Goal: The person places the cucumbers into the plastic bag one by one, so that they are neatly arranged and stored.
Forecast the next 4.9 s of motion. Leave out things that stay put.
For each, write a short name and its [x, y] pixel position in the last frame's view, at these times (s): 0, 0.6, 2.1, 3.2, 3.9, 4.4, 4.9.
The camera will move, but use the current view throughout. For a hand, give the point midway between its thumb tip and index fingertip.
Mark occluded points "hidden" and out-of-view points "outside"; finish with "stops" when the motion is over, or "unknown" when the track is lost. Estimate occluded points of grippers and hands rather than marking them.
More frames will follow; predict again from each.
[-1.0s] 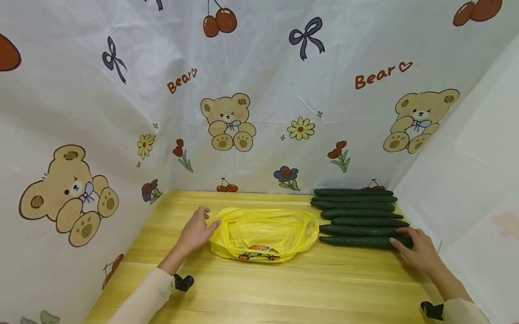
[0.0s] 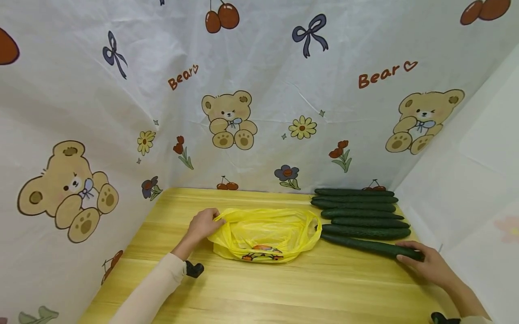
yellow plastic bag: [264, 235] [266, 237] [264, 237] [266, 241] [271, 238] [273, 240] [274, 242]
dark green cucumber: [372, 247] [375, 244] [384, 232] [360, 225] [357, 225] [335, 223] [308, 219]
left hand: [223, 223] [227, 225] [227, 216] [235, 219] [236, 209] [239, 212] [241, 214]
right hand: [402, 252] [405, 246] [424, 235] [397, 226] [394, 225] [367, 221] [336, 215]

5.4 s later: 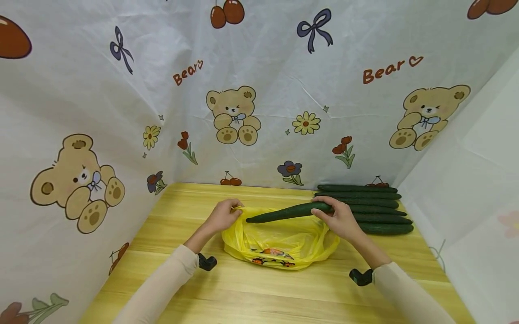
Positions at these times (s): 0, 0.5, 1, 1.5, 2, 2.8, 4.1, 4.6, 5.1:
dark green cucumber: [290, 212] [288, 219] [284, 217] [275, 214] [284, 218] [277, 216] [280, 221] stops
left hand: [247, 211] [246, 201] [250, 202] [250, 204] [249, 200] [252, 208] stops
right hand: [316, 207] [312, 217] [308, 214] [300, 211] [309, 215] [300, 215] [344, 214] [389, 229] [391, 232]

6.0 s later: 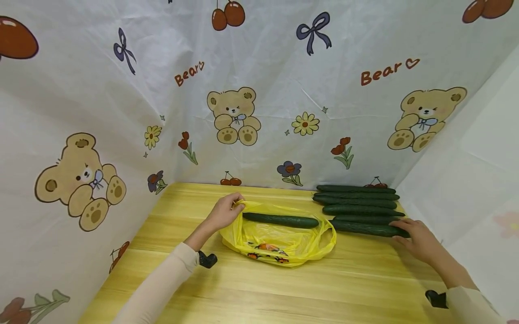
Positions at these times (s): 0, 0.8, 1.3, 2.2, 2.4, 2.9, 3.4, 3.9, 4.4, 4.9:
dark green cucumber: [373, 229] [379, 222] [348, 217] [289, 219] [285, 218] [274, 217] [274, 220] [274, 226] [279, 229] [279, 229]
right hand: [396, 233] [407, 228] [380, 221] [323, 218] [313, 216] [294, 216] [293, 223] [294, 229] [306, 224] [345, 224]

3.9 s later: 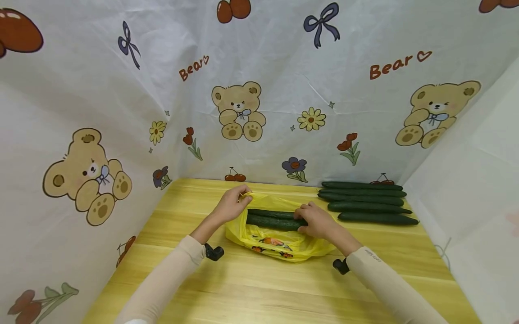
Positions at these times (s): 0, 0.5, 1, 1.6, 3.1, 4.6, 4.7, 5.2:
dark green cucumber: [378, 218] [378, 218] [378, 218] [376, 217] [379, 226] [328, 217] [319, 216] [288, 212]
left hand: [255, 200] [254, 200] [253, 203] [244, 220] [244, 215] stops
right hand: [299, 226] [312, 221] [351, 221] [397, 220] [402, 232] [346, 220] [338, 218] [307, 210]

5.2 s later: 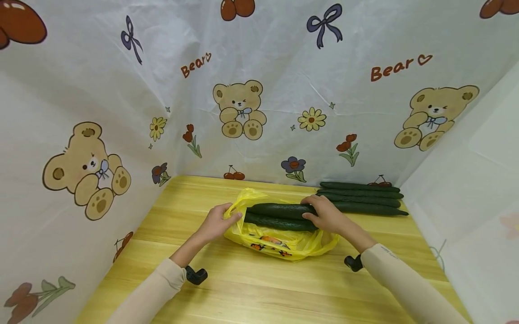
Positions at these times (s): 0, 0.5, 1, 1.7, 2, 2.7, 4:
right hand: [306, 210] [289, 209] [290, 214] [315, 211] [343, 210] [386, 209] [391, 223]

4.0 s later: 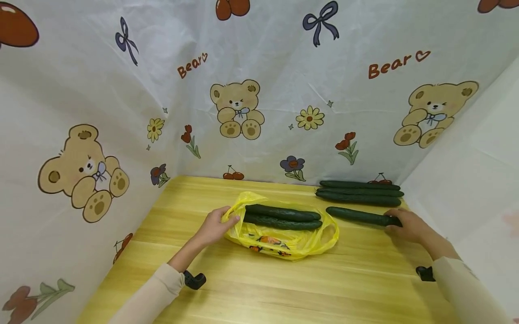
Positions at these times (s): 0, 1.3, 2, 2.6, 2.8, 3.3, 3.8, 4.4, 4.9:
dark green cucumber: [366, 217] [366, 210] [323, 212] [276, 215] [270, 215] [268, 222] [271, 231] [275, 231] [275, 231]
right hand: [391, 222] [390, 215] [346, 214] [295, 214] [286, 214] [282, 222] [290, 231] [337, 215] [367, 209]

